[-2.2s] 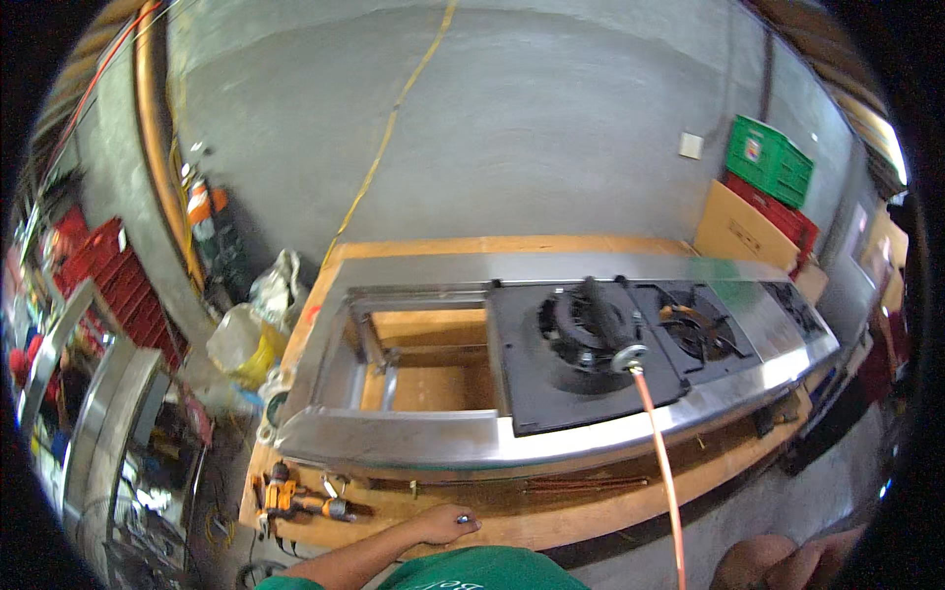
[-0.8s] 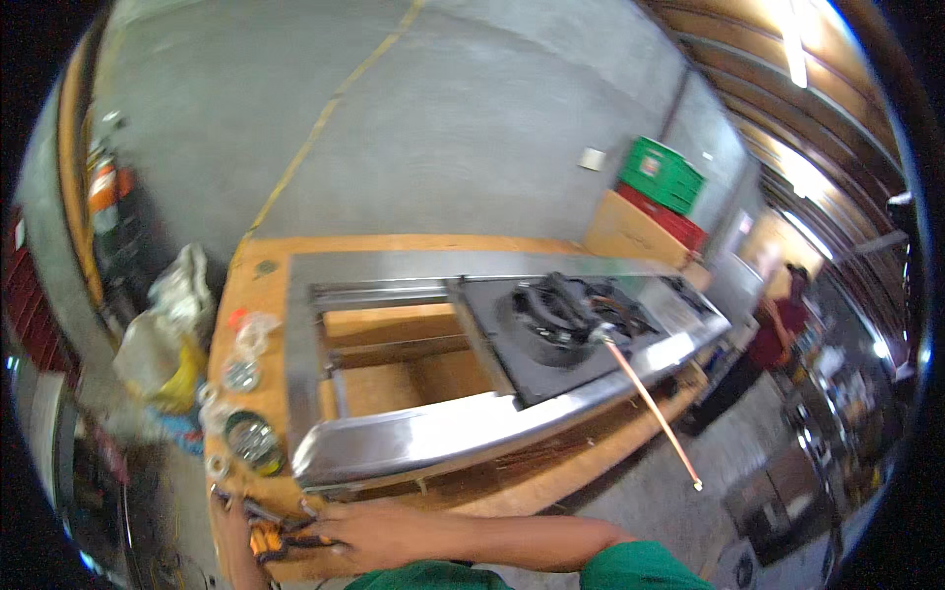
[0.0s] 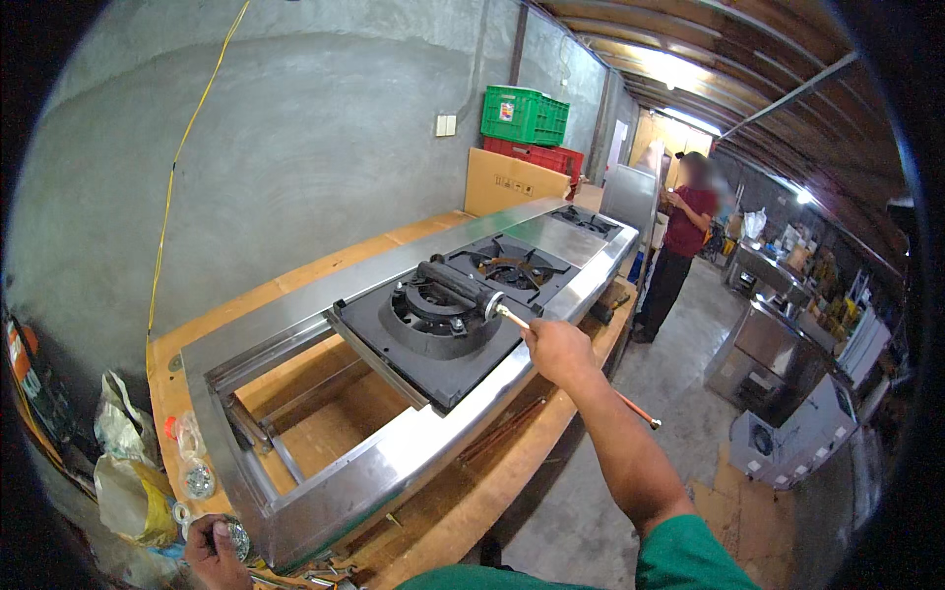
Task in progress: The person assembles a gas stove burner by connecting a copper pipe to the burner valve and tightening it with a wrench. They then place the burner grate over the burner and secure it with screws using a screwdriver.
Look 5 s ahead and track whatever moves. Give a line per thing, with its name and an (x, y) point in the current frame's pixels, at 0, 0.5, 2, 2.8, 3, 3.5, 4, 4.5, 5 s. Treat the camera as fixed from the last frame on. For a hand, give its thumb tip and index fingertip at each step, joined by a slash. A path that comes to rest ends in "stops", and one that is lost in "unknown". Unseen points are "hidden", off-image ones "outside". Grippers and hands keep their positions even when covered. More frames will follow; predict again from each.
left hand: (215, 519)/(218, 521) (331, 524)/(317, 512) (376, 548)/(370, 508) (498, 333)/(498, 292) (498, 334)/(496, 300) (494, 331)/(496, 302) (491, 330)/(495, 303) (491, 326)/(495, 300) (472, 338)/(456, 282)
right hand: (524, 332)/(536, 337) (485, 329)/(507, 300) (504, 336)/(515, 313) (486, 344)/(511, 285) (481, 342)/(498, 281) (489, 329)/(496, 286) (491, 328)/(495, 286) (491, 326)/(491, 289) (488, 350)/(492, 289)

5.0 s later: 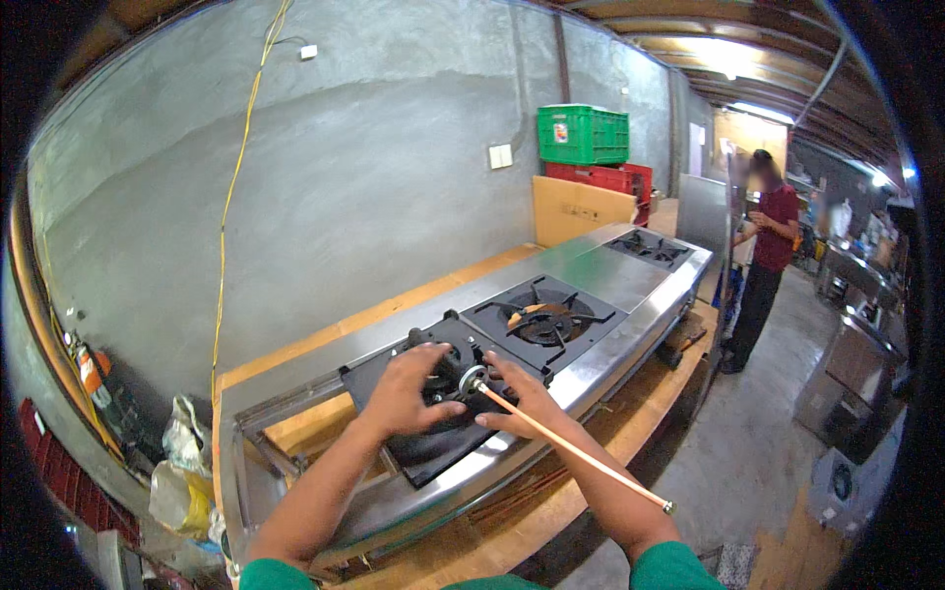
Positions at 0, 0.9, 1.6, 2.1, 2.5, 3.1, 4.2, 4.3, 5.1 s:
copper pipe with brass end nuts: (576, 450) (576, 450) (574, 460) (561, 466) (560, 465) (560, 462) (563, 468) (561, 464) (567, 454)
left hand: (456, 410)/(441, 350) (393, 431)/(379, 412) (393, 435)/(382, 419) (391, 441)/(379, 425) (392, 443)/(382, 427) (394, 440)/(384, 423) (403, 440)/(392, 426) (408, 439)/(396, 423) (409, 448)/(398, 427)
right hand: (476, 423)/(486, 355) (489, 411)/(487, 388) (489, 412)/(487, 396) (484, 417)/(482, 397) (484, 414)/(484, 402) (469, 422)/(500, 414) (476, 410)/(492, 414) (475, 406)/(492, 407) (460, 393)/(481, 415)

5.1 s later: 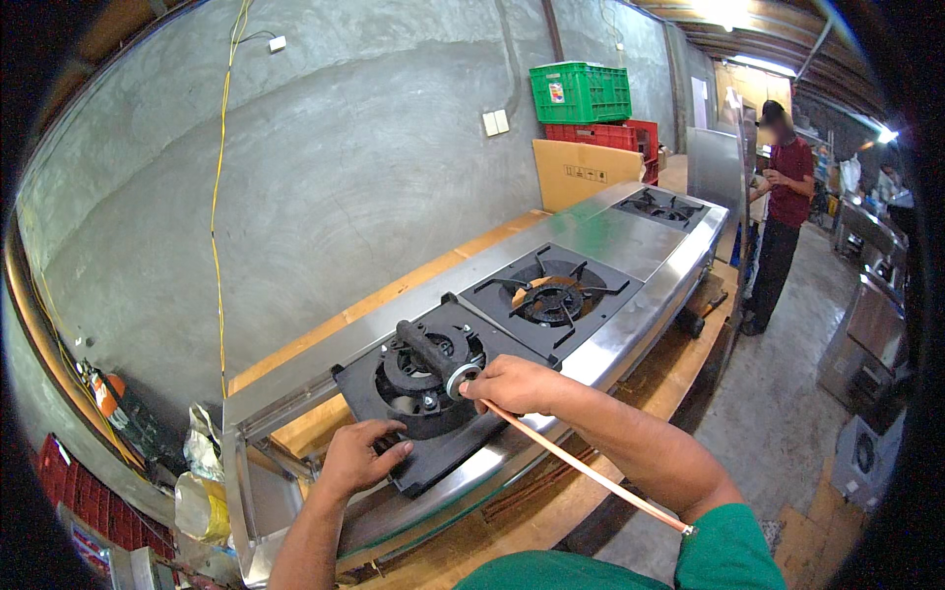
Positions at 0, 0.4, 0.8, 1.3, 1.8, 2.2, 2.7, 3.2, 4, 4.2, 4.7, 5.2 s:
copper pipe with brass end nuts: (576, 463) (575, 460) (572, 463) (574, 467) (572, 467) (572, 468) (575, 471) (590, 470) (600, 447) (599, 445) (591, 446) (586, 436)
left hand: (410, 450)/(398, 427) (408, 452)/(397, 429) (414, 437)/(401, 402) (454, 407)/(465, 362) (455, 398)/(467, 359) (453, 400)/(466, 361) (466, 414)/(470, 359) (472, 405)/(474, 359) (490, 394)/(485, 357) stops
right hand: (458, 391)/(485, 412) (459, 393)/(488, 404) (454, 385)/(481, 413) (473, 397)/(497, 413) (458, 395)/(477, 414) (463, 400)/(488, 402) (469, 409)/(500, 412) (488, 412)/(496, 412) (490, 399)/(516, 400) (494, 396)/(521, 400) stops

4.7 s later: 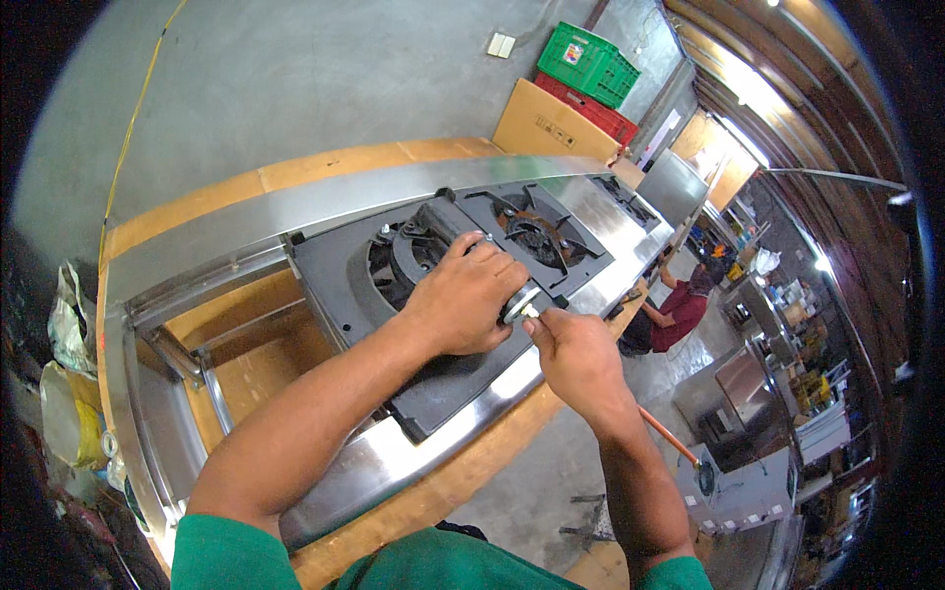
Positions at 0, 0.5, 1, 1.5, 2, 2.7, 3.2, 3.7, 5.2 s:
black cast-iron burner with square plate: (422, 286) (420, 288) (429, 287) (429, 286) (434, 291) (449, 289) (461, 281) (460, 280) (475, 277)
copper pipe with brass end nuts: (623, 395) (622, 385) (614, 381) (531, 335) (524, 328) (527, 342) (524, 344) (514, 348) (583, 294)
left hand: (510, 321)/(516, 284) (505, 322)/(518, 282) (510, 330)/(519, 281) (532, 342)/(521, 292) (527, 346)/(520, 295) (526, 356)/(504, 292) (549, 358)/(523, 307) (530, 358)/(517, 316) (550, 360)/(532, 320)
right hand: (527, 324)/(545, 340) (527, 328)/(547, 340) (532, 333)/(553, 329) (516, 354)/(534, 334) (520, 342)/(533, 335) (536, 361)/(538, 344) (551, 362)/(537, 345) (550, 352)/(528, 345) (562, 345)/(548, 337)

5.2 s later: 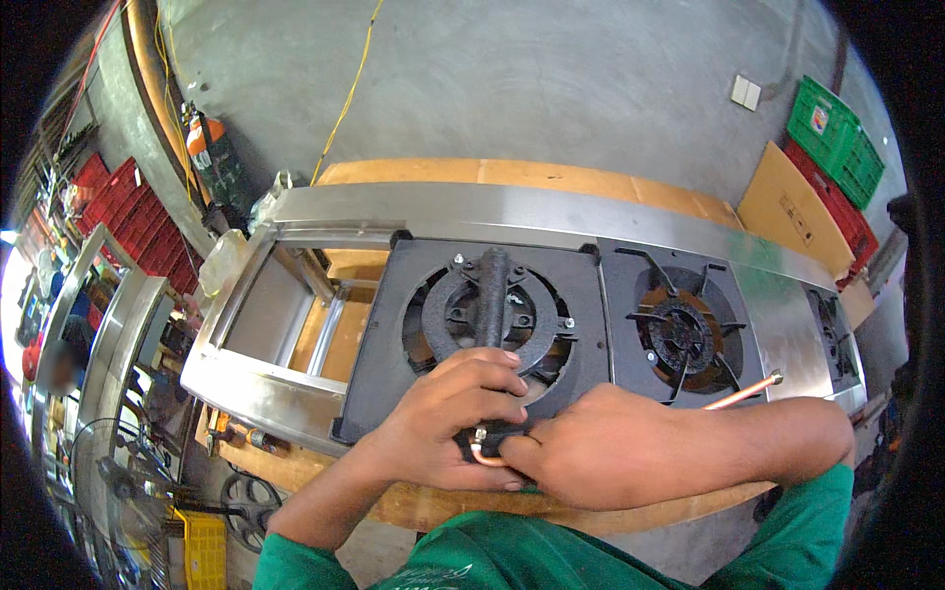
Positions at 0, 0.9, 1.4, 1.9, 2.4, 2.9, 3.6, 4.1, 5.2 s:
black cast-iron burner with square plate: (484, 333) (488, 336) (487, 338) (488, 347) (503, 350) (503, 361) stops
left hand: (516, 476)/(517, 420) (553, 479)/(490, 458) (529, 481)/(494, 446) (447, 435)/(489, 443) (440, 429)/(485, 453) (446, 432)/(486, 452) (457, 434)/(498, 463) (455, 434)/(492, 444) (452, 440)/(494, 466)
right hand: (542, 473)/(542, 454) (528, 481)/(543, 457) (528, 475)/(548, 454) (517, 464)/(539, 442) (506, 467)/(540, 438) (522, 471)/(558, 459) (537, 477)/(577, 455) (544, 481)/(580, 458) (535, 489)/(495, 398)

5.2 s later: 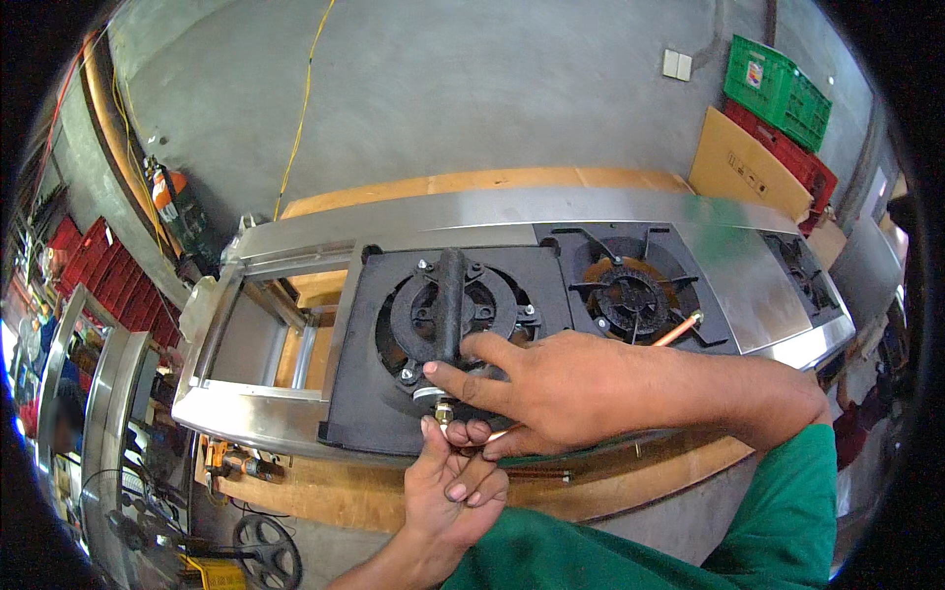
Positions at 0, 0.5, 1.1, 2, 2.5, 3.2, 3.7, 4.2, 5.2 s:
copper pipe with brass end nuts: (583, 389) (500, 444) (590, 394) (558, 360) (561, 386) (566, 375) (550, 365) (519, 367) (498, 351)
left hand: (414, 420)/(453, 435) (416, 430)/(457, 442) (431, 437)/(476, 436) (419, 440)/(429, 465) (430, 433)/(480, 436) (428, 443)/(484, 434) (390, 425)/(420, 439) (365, 416)/(389, 428) (351, 425)/(381, 430)
right hand: (497, 454)/(442, 371) (493, 448)/(432, 383) (460, 480)/(421, 388) (408, 478)/(437, 431) (518, 446)/(481, 366) (490, 460)/(448, 368) (459, 423)/(410, 351) (429, 398)/(388, 360) (415, 410)/(384, 375)

